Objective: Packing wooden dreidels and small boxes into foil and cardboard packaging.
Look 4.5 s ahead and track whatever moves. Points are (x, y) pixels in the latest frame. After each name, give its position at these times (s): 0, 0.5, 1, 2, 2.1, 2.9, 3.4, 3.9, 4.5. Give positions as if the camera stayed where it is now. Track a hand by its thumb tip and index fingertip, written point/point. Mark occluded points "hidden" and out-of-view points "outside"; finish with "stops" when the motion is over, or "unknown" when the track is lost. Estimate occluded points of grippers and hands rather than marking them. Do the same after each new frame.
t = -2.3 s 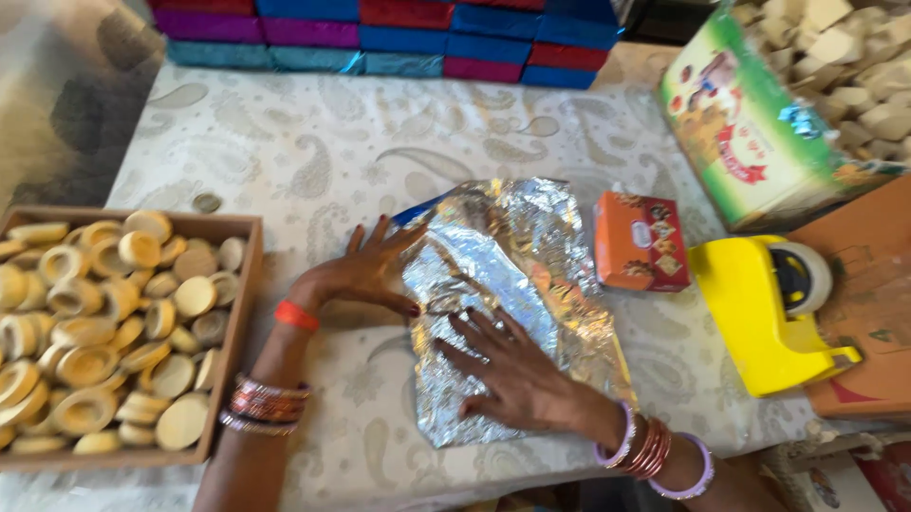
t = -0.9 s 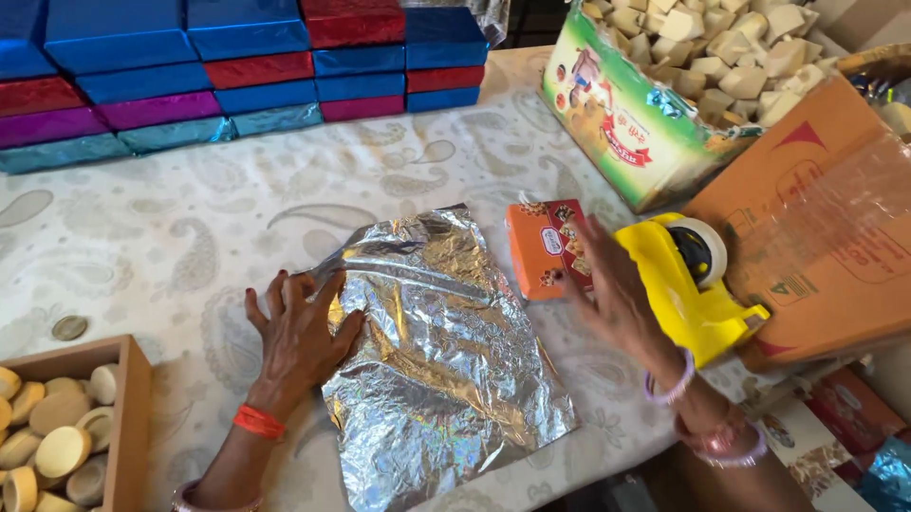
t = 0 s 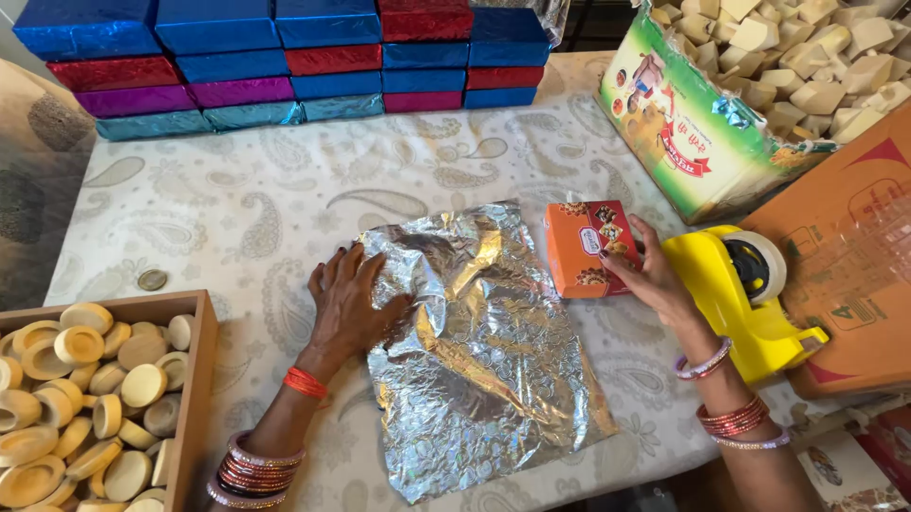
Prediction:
blue and silver foil sheet: (477, 348) (390, 322) (383, 283) (569, 237) (598, 220) (513, 295) (494, 321) (504, 314) (490, 335)
small orange and red cardboard box: (591, 249) (577, 264) (496, 324) (490, 342) stops
left hand: (405, 303)/(380, 258) (285, 250)/(278, 227) (251, 181)/(205, 138) (461, 152)/(453, 137) (483, 151)/(482, 137) (419, 242)/(431, 236) (394, 242)/(407, 233) (457, 321)/(445, 256) (470, 342)/(424, 291)
right hand: (605, 258)/(630, 217) (599, 274)/(612, 231) (530, 323)/(520, 258) (631, 144)/(626, 131) (670, 139)/(674, 130) (479, 432)/(445, 385) (474, 325)/(463, 264) (448, 347)/(436, 289) (495, 304)/(490, 256)

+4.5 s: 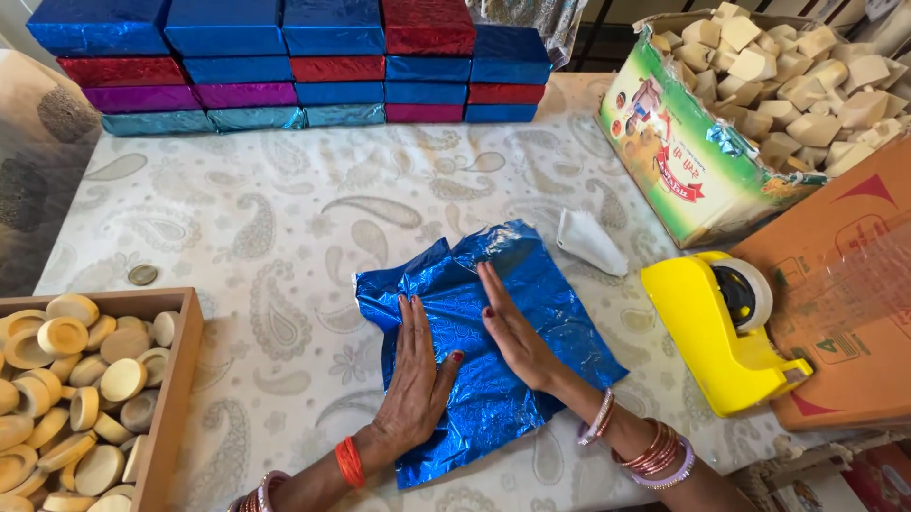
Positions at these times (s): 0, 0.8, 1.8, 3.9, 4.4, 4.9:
blue and silver foil sheet: (477, 348) (477, 341) (472, 300) (464, 381) (457, 388) (482, 392)
left hand: (456, 354)/(413, 301) (437, 358)/(422, 307) (392, 292)/(425, 290) unknown
right hand: (483, 317)/(481, 268) (506, 325)/(504, 287) (514, 329)/(519, 264) (574, 276)/(544, 266) (520, 269)/(515, 250) (516, 268)/(515, 247)

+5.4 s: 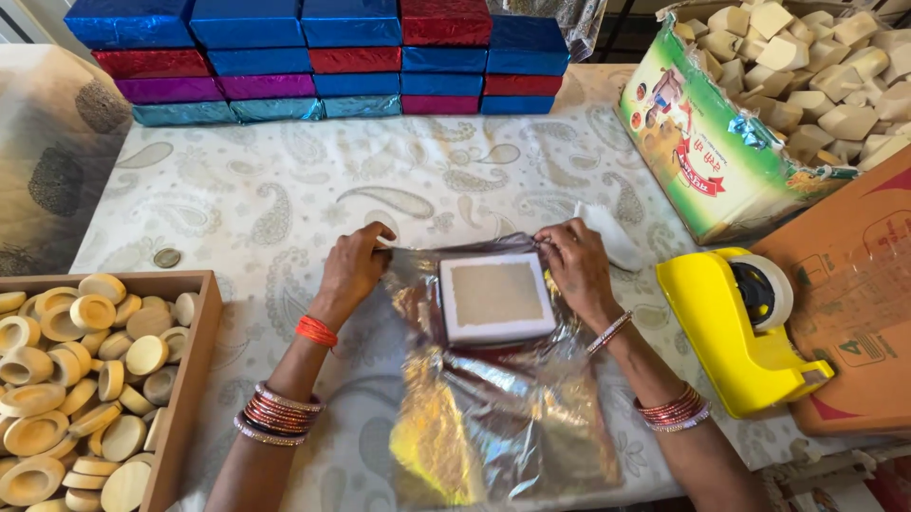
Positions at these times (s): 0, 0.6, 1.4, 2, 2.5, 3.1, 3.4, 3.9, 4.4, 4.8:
blue and silver foil sheet: (498, 381) (502, 368) (513, 366) (518, 390) (500, 380) (492, 391) (484, 390) (476, 385) (491, 336) (491, 331)
small orange and red cardboard box: (495, 300) (478, 292) (473, 277) (490, 301) (478, 331) stops
left hand: (386, 253)/(389, 237) (414, 258)/(424, 254) (416, 259)/(439, 240) (416, 284)/(446, 261) (402, 264)/(427, 240) (404, 298)/(432, 276) (407, 297)/(436, 272) (393, 393)/(419, 389) (381, 362)/(393, 351) (422, 347)/(431, 328)
right hand: (539, 250)/(539, 239) (477, 329)/(472, 263) (492, 355)/(453, 269) (500, 390)/(467, 294) (543, 510)/(520, 446) (540, 461)/(533, 448) (496, 474)/(486, 458) (521, 428)/(507, 413) (580, 357)/(578, 341) (572, 354)/(565, 309)

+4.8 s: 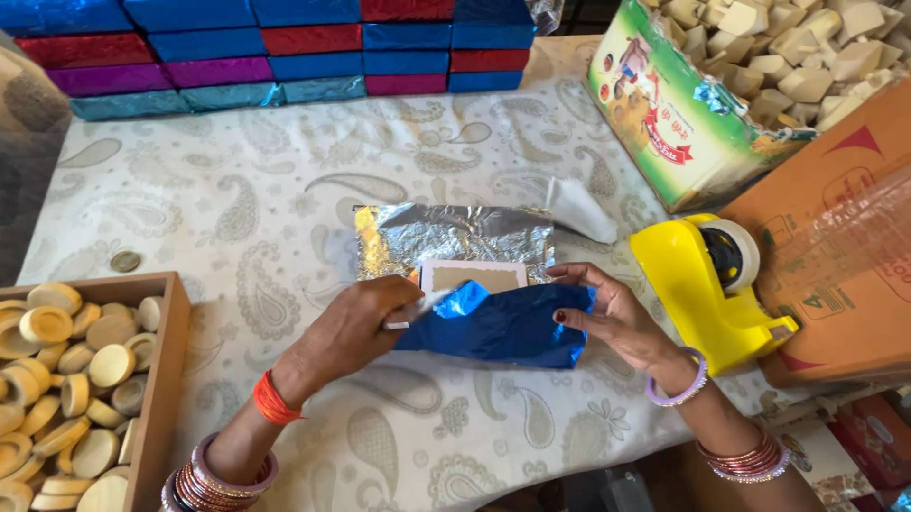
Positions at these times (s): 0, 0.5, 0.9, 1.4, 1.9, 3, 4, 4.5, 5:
blue and silver foil sheet: (477, 302) (479, 286) (467, 286) (458, 279) (460, 283) (453, 277) (470, 276) (466, 283) (467, 286)
left hand: (408, 322)/(416, 301) (421, 303)/(418, 287) (413, 302)/(423, 260) (394, 282)/(389, 271) (396, 287)/(400, 277) (467, 338)/(471, 292) (466, 309)/(455, 271) (453, 276)/(454, 268) (452, 276)/(451, 268)
right hand: (557, 321)/(548, 277) (552, 276)/(547, 267) (532, 286)/(523, 271) (546, 271)/(546, 266) (552, 258)/(565, 230) (469, 293)/(443, 280) (522, 234)/(506, 218) (528, 263)/(533, 263) (530, 262)/(532, 259)

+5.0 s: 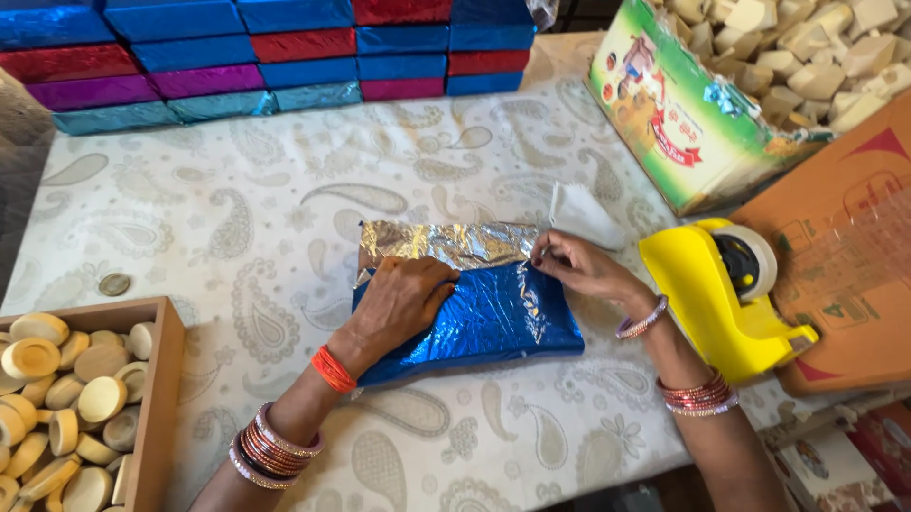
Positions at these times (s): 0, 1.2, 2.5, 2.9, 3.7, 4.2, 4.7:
blue and silver foil sheet: (470, 299) (452, 304) (449, 301) (444, 309) (450, 302) stops
left hand: (455, 291)/(453, 281) (442, 285)/(441, 269) (417, 225)/(411, 226) (432, 241)/(425, 232) (399, 270)/(404, 229) (407, 258)/(403, 211) (413, 258)/(402, 234)
right hand: (533, 271)/(535, 267) (467, 352)/(447, 293) (467, 323)/(438, 271) stops

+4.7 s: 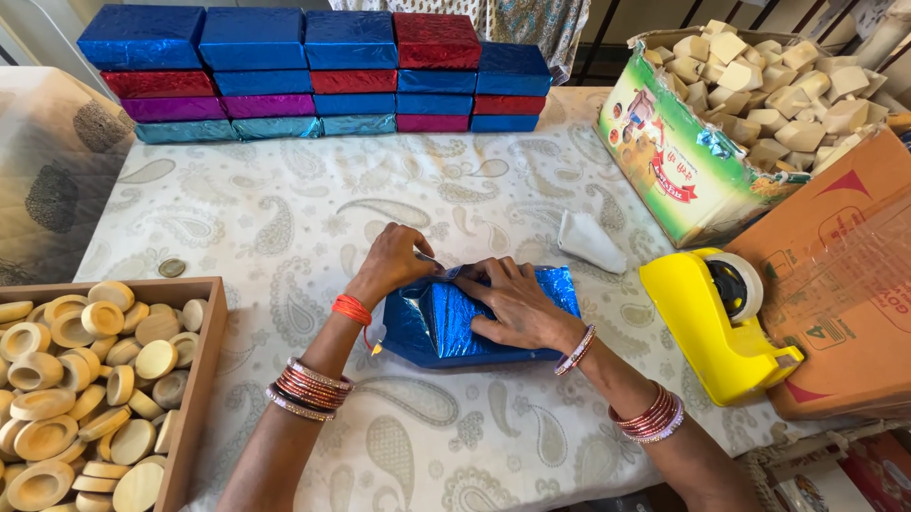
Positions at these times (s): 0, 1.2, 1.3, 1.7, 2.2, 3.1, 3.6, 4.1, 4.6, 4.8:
blue and silver foil sheet: (470, 313) (475, 307) (477, 305) (476, 303) (477, 308) (495, 319) (494, 321) (490, 325) stops
left hand: (434, 270)/(426, 248) (448, 252)/(445, 251) (444, 256)/(439, 264) (460, 263)/(447, 252) (460, 260)/(456, 263) (465, 276)/(461, 276) (470, 273)/(465, 284) (487, 328)/(469, 278) (484, 328)/(478, 302) (482, 327)/(480, 293)
right hand: (479, 326)/(458, 281) (478, 325)/(475, 276) (480, 325)/(472, 278) (472, 320)/(455, 278) (466, 322)/(466, 284) (464, 327)/(461, 301) (471, 317)/(472, 284) (554, 297)/(551, 275) (522, 290)/(513, 267) (520, 290)/(517, 282)

